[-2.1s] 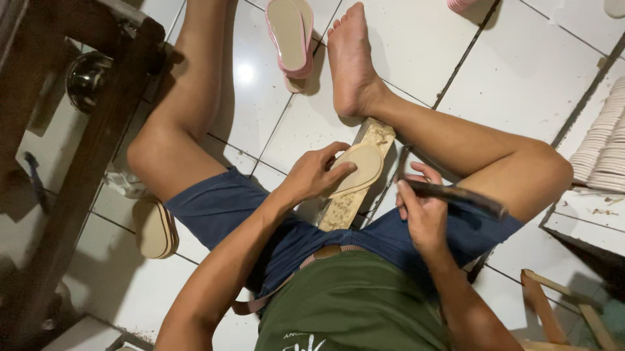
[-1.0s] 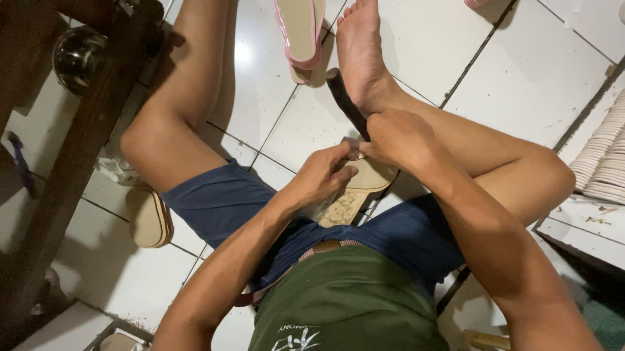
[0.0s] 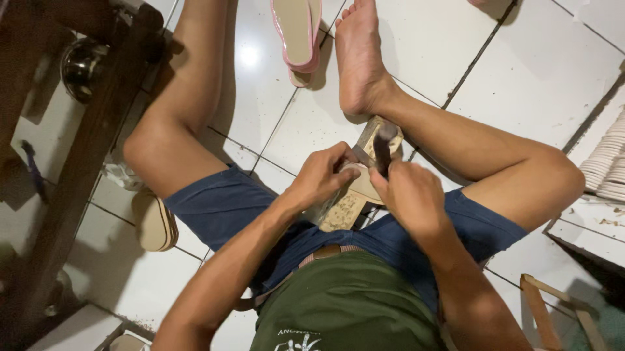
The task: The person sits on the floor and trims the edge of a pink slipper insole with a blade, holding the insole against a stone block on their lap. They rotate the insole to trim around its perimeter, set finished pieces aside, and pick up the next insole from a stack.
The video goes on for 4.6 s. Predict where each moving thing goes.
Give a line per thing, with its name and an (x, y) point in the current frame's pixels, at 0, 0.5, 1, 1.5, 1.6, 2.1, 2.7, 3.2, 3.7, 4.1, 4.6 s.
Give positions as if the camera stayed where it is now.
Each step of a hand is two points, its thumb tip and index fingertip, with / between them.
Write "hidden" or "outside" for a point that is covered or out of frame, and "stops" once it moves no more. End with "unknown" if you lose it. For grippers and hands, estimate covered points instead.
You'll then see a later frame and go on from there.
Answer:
dark-handled cobbler's hammer: (381, 154) (389, 170) (388, 153) (393, 161) (392, 170) (398, 161) (391, 162) (396, 161) (400, 151) (400, 147) (391, 152)
beige insole with pink edging: (365, 182) (366, 190) (367, 184) (366, 187) (365, 187) (362, 195) (352, 194) (346, 193) (344, 189) (341, 187) (343, 184)
right hand: (373, 177)/(394, 185) (374, 181)/(396, 193) (372, 175)/(394, 176) (374, 178)/(394, 181) (375, 181)/(396, 190) (377, 179)/(397, 180) (378, 177)/(400, 184) (380, 179)/(402, 186) (382, 172)/(399, 176) stops

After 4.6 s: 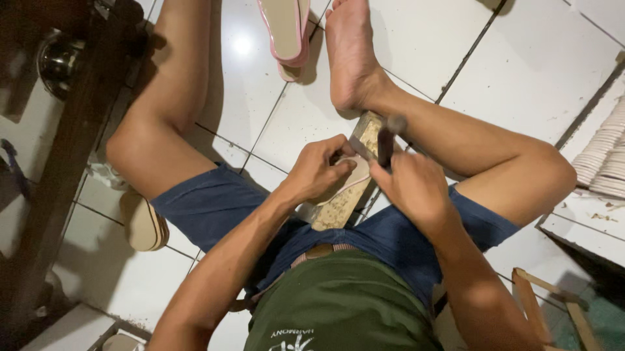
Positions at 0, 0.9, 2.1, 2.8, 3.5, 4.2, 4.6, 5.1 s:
dark-handled cobbler's hammer: (385, 146) (382, 166) (382, 161) (386, 145) (387, 148) (388, 159) (390, 155) (388, 147)
beige insole with pink edging: (337, 179) (339, 181) (348, 178) (360, 180) (360, 186) (356, 193) (353, 194) (344, 191)

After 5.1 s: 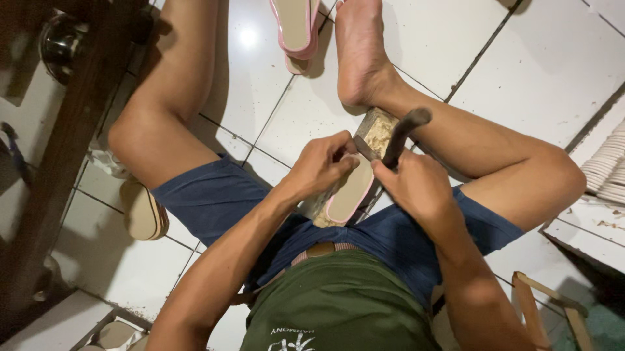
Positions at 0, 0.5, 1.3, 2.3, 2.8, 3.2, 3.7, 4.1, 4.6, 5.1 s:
dark-handled cobbler's hammer: (395, 144) (393, 157) (393, 152) (400, 150) (435, 197) (413, 216) (414, 166) (413, 165) (418, 158) (408, 164)
beige insole with pink edging: (349, 188) (344, 186) (344, 179) (348, 175) (351, 176) (349, 177) (352, 178) (351, 180) (353, 166) (354, 168)
left hand: (354, 163)/(349, 159) (355, 156)/(350, 153) (362, 159)/(353, 155) (351, 175)/(350, 158) (350, 182)/(354, 151) (348, 181)/(343, 153) (353, 177)/(353, 155) (353, 177)/(351, 153) (354, 163)/(338, 162) (354, 164)/(339, 161)
right hand: (376, 169)/(390, 172) (377, 171)/(397, 175) (378, 166)/(395, 163) (389, 169)/(410, 162) (411, 193)/(420, 177) (416, 221)/(421, 192) (400, 169)/(400, 143) (397, 169)/(399, 142) (403, 167)/(406, 139) (400, 180)/(397, 159)

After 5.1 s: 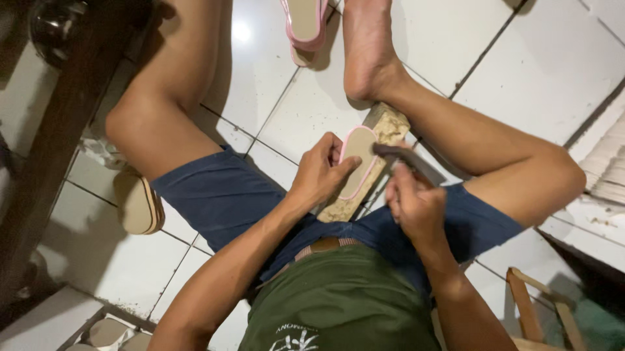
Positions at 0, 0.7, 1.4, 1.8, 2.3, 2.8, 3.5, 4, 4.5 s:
dark-handled cobbler's hammer: (410, 160) (412, 172) (420, 168) (417, 169) (425, 183) (418, 171) (378, 180) (387, 172) (453, 181)
beige insole with pink edging: (356, 163) (355, 166) (349, 171) (354, 189) (338, 160) outside stops
beige insole with pink edging: (134, 203) (134, 203) (134, 203) (134, 203) (134, 203) (134, 203) (134, 203) (118, 198) (360, 153)
left hand: (356, 159)/(341, 156) (362, 165)/(364, 125) (358, 175)/(338, 163) (364, 178)/(339, 183) (334, 137)/(322, 132) (292, 18)/outside (110, 178)/(78, 168) (144, 197)/(88, 190) (363, 178)/(370, 139)
right hand: (402, 176)/(399, 155) (397, 180)/(396, 156) (412, 172)/(409, 146) (405, 177)/(404, 153) (419, 192)/(420, 165) (406, 178)/(409, 152) (359, 184)/(359, 167) (365, 179)/(363, 161) (428, 173)/(420, 163)

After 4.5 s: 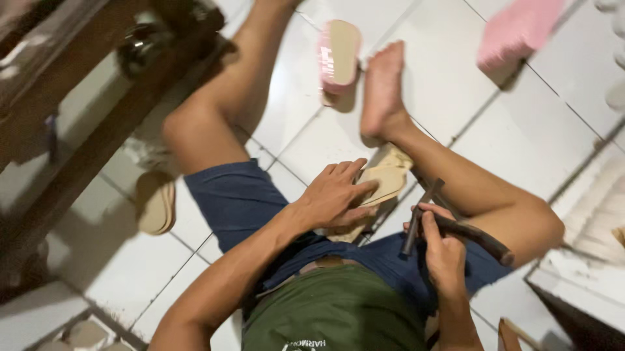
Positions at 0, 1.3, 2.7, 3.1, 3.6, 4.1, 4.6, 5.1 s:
dark-handled cobbler's hammer: (451, 226) (399, 200) (404, 193) (402, 195) (399, 187) (399, 191) (402, 193) (404, 181)
beige insole with pink edging: (371, 187) (368, 204) (377, 210) (376, 215) (374, 219) (369, 218) (362, 218) (362, 217)
left hand: (371, 211)/(381, 176) (368, 193)/(360, 185) (361, 202)/(359, 190) (362, 202)/(359, 190) (365, 198)/(359, 192) (367, 193)/(362, 187) (365, 195)/(362, 184) (362, 200)/(360, 188)
right hand: (429, 216)/(421, 207) (383, 208)/(397, 209) (387, 205)/(404, 214) (387, 208)/(402, 216) (382, 208)/(399, 216) (382, 204)/(398, 212) (386, 206)/(404, 213) (390, 198)/(410, 209)

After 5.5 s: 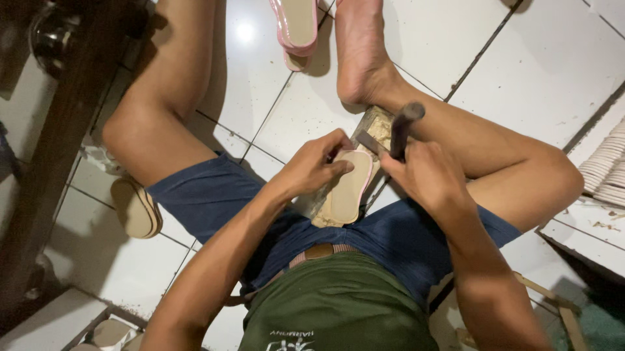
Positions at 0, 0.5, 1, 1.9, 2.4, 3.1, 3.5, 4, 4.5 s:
dark-handled cobbler's hammer: (398, 137) (395, 134) (394, 137) (391, 144) (389, 161) (387, 138) (390, 143) (388, 149) (386, 165)
beige insole with pink edging: (349, 186) (346, 185) (344, 182) (343, 177) (349, 175) (360, 175) (360, 177) (361, 182) (360, 185)
left hand: (350, 168)/(348, 153) (350, 168)/(347, 153) (357, 162)/(354, 154) (359, 162)/(355, 156) (357, 163)/(351, 155) (352, 171)/(350, 160) (344, 177)/(341, 164) stops
right hand: (385, 160)/(400, 163) (378, 159)/(396, 164) (379, 159)/(397, 164) (375, 161)/(393, 166) (377, 174)/(396, 174) (376, 160)/(394, 166) (377, 164)/(395, 164) (370, 173)/(394, 181) (375, 181)/(379, 185)

